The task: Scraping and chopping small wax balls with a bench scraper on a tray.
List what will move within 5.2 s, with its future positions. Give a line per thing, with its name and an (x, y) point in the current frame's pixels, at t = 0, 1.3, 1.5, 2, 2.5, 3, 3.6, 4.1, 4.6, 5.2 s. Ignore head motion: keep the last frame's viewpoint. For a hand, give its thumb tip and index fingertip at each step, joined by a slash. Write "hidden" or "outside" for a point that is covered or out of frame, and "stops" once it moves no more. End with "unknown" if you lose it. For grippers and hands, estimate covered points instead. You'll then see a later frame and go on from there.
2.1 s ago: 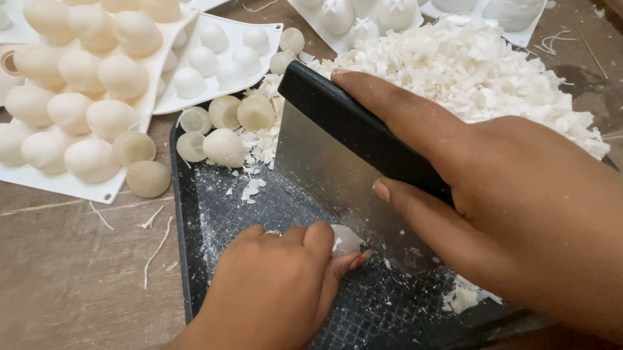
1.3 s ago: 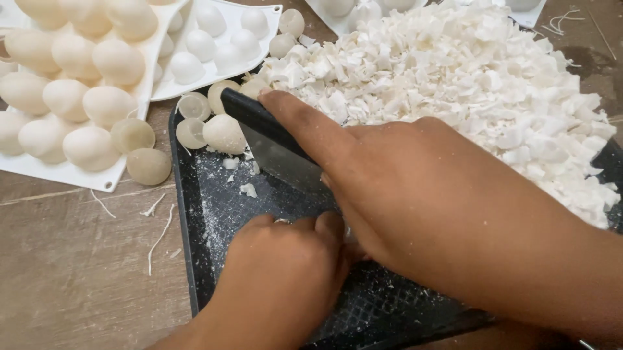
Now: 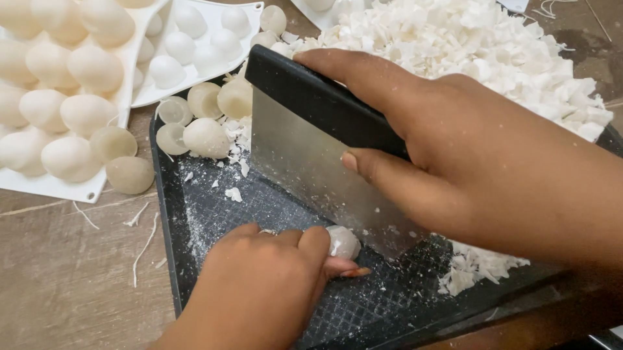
steel bench scraper with black handle: (333, 154) (438, 93) (497, 47) outside (410, 76) (409, 92) (427, 58) (425, 101) (392, 170) (373, 174)
small translucent wax ball: (342, 243) (333, 250) (332, 251) (337, 249) (336, 254) (331, 265) (329, 261) stops
left hand: (341, 267)/(305, 265) (337, 272)/(300, 265) (336, 275)/(302, 265) (333, 268)/(306, 255) (342, 273)/(308, 266) (327, 288)/(328, 244) (342, 299)/(303, 252) (343, 299)/(299, 257) (347, 299)/(304, 255) (342, 287)/(308, 258)
right hand: (356, 168)/(306, 62) (448, 86)/outside (512, 46)/outside outside (472, 41)/(485, 25) (464, 57)/(481, 42) (470, 86)/(496, 44) (488, 96)/(517, 42) (418, 165)/(403, 59) (380, 173)/(380, 65)

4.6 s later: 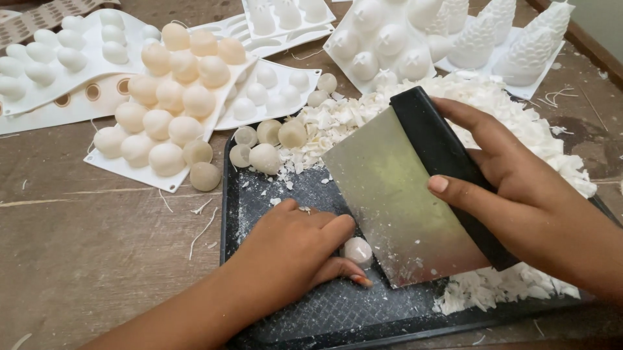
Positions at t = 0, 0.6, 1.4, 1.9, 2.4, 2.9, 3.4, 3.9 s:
steel bench scraper with black handle: (414, 190) (399, 190) (360, 189) (344, 187) (325, 182) (328, 176) (458, 140) (528, 71)
left hand: (365, 286)/(334, 246) (361, 276)/(338, 248) (348, 266)/(340, 242) (349, 266)/(340, 245) (356, 276)/(344, 240) (354, 273)/(348, 237) (357, 271)/(334, 247) (367, 275)/(331, 245)
right hand: (434, 187)/(431, 112) (404, 188)/(415, 113) (362, 185)/(368, 106) (354, 183)/(349, 104) (346, 181)/(336, 104) (351, 174)/(335, 101) (464, 131)/(460, 65) (553, 58)/outside

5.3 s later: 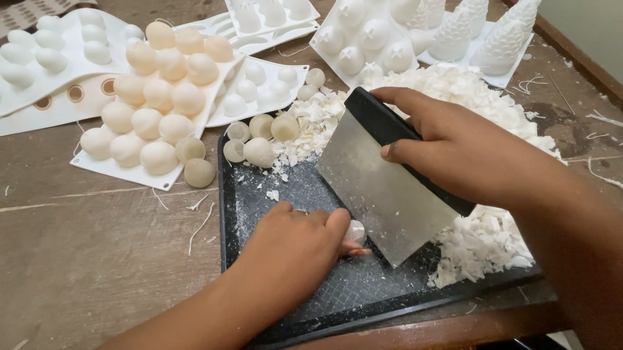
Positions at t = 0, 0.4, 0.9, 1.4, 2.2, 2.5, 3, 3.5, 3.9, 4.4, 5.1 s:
steel bench scraper with black handle: (389, 177) (371, 181) (328, 174) (420, 149) (392, 142) (372, 168) (339, 170) (307, 166) (437, 123) (405, 154) (370, 178)
small translucent wax ball: (354, 232) (351, 237) (353, 242) (351, 238) (342, 233) (344, 237) (343, 238) (343, 238) (339, 238) (349, 233) (346, 234)
left hand: (357, 246)/(327, 237) (348, 248)/(325, 240) (342, 250)/(332, 234) (340, 253)/(321, 241) (351, 257)/(318, 225) (355, 262)/(320, 232) (352, 264)/(329, 230) (354, 264)/(335, 226) (361, 266)/(321, 236) (343, 243)/(324, 225) (350, 251)/(325, 234)
right hand: (381, 151)/(376, 99) (362, 161)/(351, 97) (349, 174)/(341, 98) (417, 138)/(410, 72) (398, 133)/(399, 56) (373, 158)/(372, 84) (355, 166)/(350, 90) (333, 173)/(313, 104) (442, 113)/(434, 48) (401, 132)/(405, 57) (367, 162)/(361, 86)

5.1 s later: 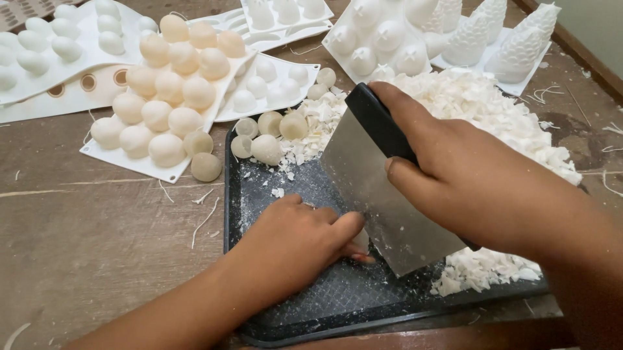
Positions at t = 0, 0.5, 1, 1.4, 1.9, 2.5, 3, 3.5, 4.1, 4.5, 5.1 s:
steel bench scraper with black handle: (387, 183) (384, 185) (399, 175) (398, 176) (397, 178) (382, 176) (378, 178) (380, 184) (331, 179) (440, 149) (450, 113)
small translucent wax ball: (359, 239) (360, 246) (362, 246) (362, 246) (362, 245) (361, 244) (361, 247) (365, 250) (367, 250) (361, 245) (363, 242)
left hand: (363, 258)/(338, 238) (368, 267)/(336, 243) (366, 266)/(338, 244) (368, 266)/(332, 246) (368, 264)/(334, 246) (368, 257)/(334, 243) (366, 258)/(335, 244) (350, 253)/(336, 244) (362, 259)/(345, 240) (344, 254)/(334, 244) (370, 262)/(337, 245)
right hand: (385, 167)/(382, 87) (379, 167)/(364, 104) (385, 155)/(389, 86) (386, 161)/(388, 86) (399, 160)/(389, 89) (379, 156)/(364, 91) (379, 157)/(359, 90) (381, 161)/(357, 93) (348, 178)/(334, 106) (434, 132)/(425, 64) (461, 97)/(464, 42)

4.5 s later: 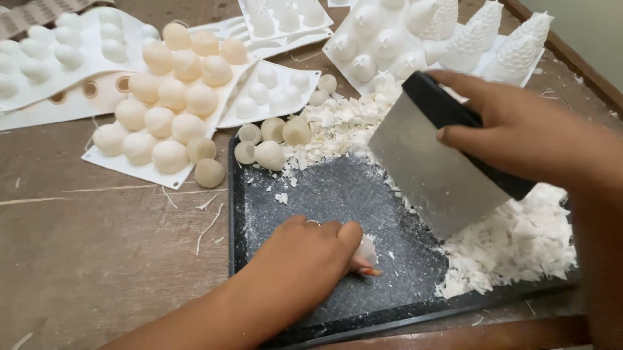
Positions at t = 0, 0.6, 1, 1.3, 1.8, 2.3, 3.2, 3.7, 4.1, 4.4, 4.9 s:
steel bench scraper with black handle: (443, 156) (453, 121) (409, 175) (404, 182) (377, 193) (327, 173) (394, 182) (360, 179) (347, 181) (333, 173) (346, 154)
small translucent wax ball: (364, 251) (367, 247) (371, 252) (371, 252) (370, 255) (371, 259) (373, 254) (374, 253) (374, 252) (374, 255) (382, 263)
left hand: (347, 260)/(338, 249) (374, 268)/(341, 250) (366, 268)/(341, 248) (374, 271)/(341, 253) (372, 274)/(344, 254) (374, 286)/(348, 259) (374, 270)/(346, 252) (371, 265)/(346, 253) (372, 268)/(349, 252) (367, 264)/(355, 245) (369, 274)/(352, 258)
right hand: (437, 139)/(428, 72) (464, 105)/(466, 52) (405, 163)/(401, 88) (400, 170)/(394, 98) (384, 185)/(369, 111) (352, 194)/(331, 123) (398, 174)/(385, 92) (373, 184)/(352, 100) (363, 179)/(341, 112) (353, 186)/(335, 119) (355, 152)/(345, 96)

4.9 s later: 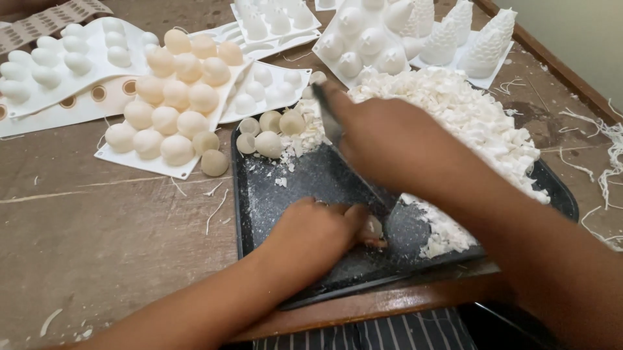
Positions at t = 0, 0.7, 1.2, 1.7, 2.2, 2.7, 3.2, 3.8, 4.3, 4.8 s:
steel bench scraper with black handle: (336, 131) (411, 129) (383, 148) (386, 149) (379, 162) (393, 158) (396, 144) (389, 153) (380, 161) (396, 157)
small translucent wax ball: (372, 227) (365, 221) (364, 217) (365, 218) (368, 218) (362, 220) (360, 221) (359, 222) (364, 218) (367, 220)
left hand: (361, 237)/(345, 225) (352, 229)/(352, 208) (363, 230)/(343, 219) (364, 229)/(343, 220) (364, 229)/(345, 223) (355, 231)/(341, 220) (347, 230)/(333, 221) (349, 232)/(332, 225) (352, 228)/(339, 224) (367, 235)/(340, 230)
right hand: (344, 128)/(333, 81) (407, 114)/(398, 64) (388, 144)/(366, 83) (390, 141)/(363, 88) (369, 146)/(347, 102) (396, 142)/(380, 96) (398, 132)/(384, 77) (388, 138)/(380, 85) (372, 147)/(359, 103) (387, 144)/(379, 94)

